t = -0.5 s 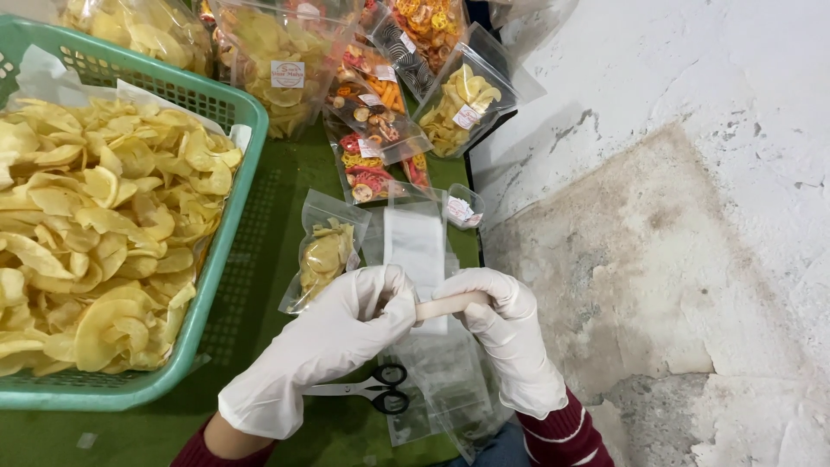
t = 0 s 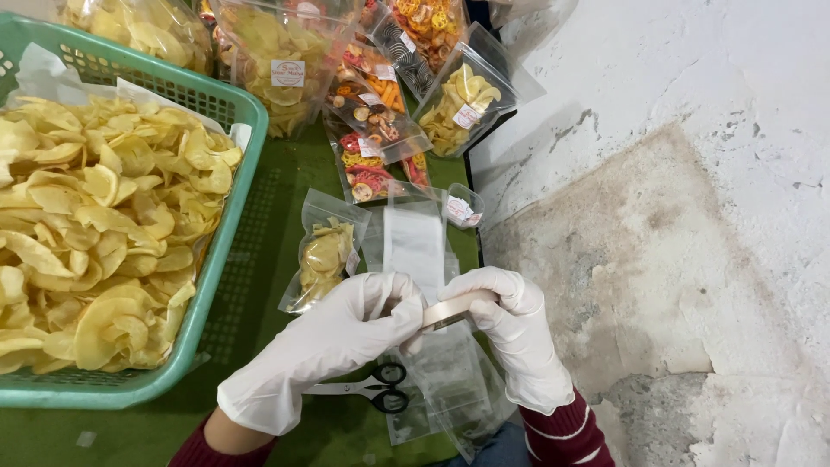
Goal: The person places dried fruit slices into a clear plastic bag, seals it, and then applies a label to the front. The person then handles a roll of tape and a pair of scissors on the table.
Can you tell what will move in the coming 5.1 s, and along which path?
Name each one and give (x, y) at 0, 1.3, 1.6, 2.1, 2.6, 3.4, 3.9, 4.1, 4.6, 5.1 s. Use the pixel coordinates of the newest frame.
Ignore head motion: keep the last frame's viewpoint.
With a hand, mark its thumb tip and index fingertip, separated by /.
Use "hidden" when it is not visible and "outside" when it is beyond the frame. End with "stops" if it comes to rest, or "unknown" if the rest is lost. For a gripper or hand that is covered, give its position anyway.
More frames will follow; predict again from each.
roll of clear tape: (451, 310) (443, 311) (444, 308) (442, 310) (444, 308) (450, 300) (453, 295) (451, 298) (393, 315) (395, 310)
left hand: (418, 311)/(402, 335) (419, 305)/(412, 338) (417, 300)/(414, 340) (420, 297)/(415, 326) (419, 301)/(414, 340) (425, 300)/(418, 319) (426, 300)/(432, 316) (422, 300)/(444, 320) (375, 245)/(400, 322) (387, 252)/(402, 330)
right hand: (472, 304)/(445, 294) (466, 297)/(440, 290) (467, 292)/(442, 285) (461, 296)/(440, 289) (462, 296)/(440, 288) (459, 288)/(444, 281) (461, 285)/(443, 278) (478, 277)/(456, 277) (434, 323)/(410, 297) (406, 314)/(388, 326)

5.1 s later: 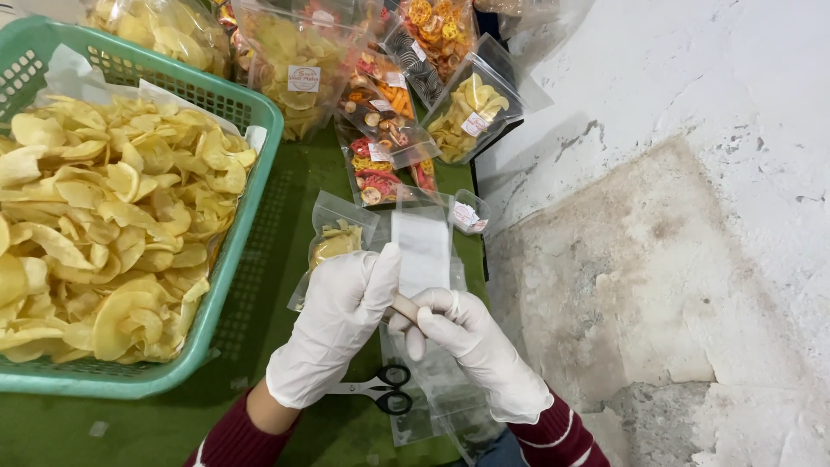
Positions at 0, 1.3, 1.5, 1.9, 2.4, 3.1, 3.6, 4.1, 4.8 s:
roll of clear tape: (405, 309) (398, 313) (400, 345) (416, 349) (433, 354) (444, 368) (404, 315) (407, 320) (405, 322)
left hand: (399, 252)/(411, 329) (386, 256)/(421, 318) (437, 305)/(432, 296) (443, 322)/(426, 329) (466, 321)/(419, 331) (471, 316)/(432, 341) (394, 259)/(389, 309) (407, 268)/(392, 316) (417, 297)/(396, 321)
right hand: (415, 314)/(396, 325) (470, 354)/(426, 249) (455, 273)/(546, 220) (434, 272)/(556, 229) (451, 269)/(559, 239) (466, 260)/(514, 203) (417, 331)/(389, 314) (416, 328)/(407, 339) (416, 320)/(425, 351)

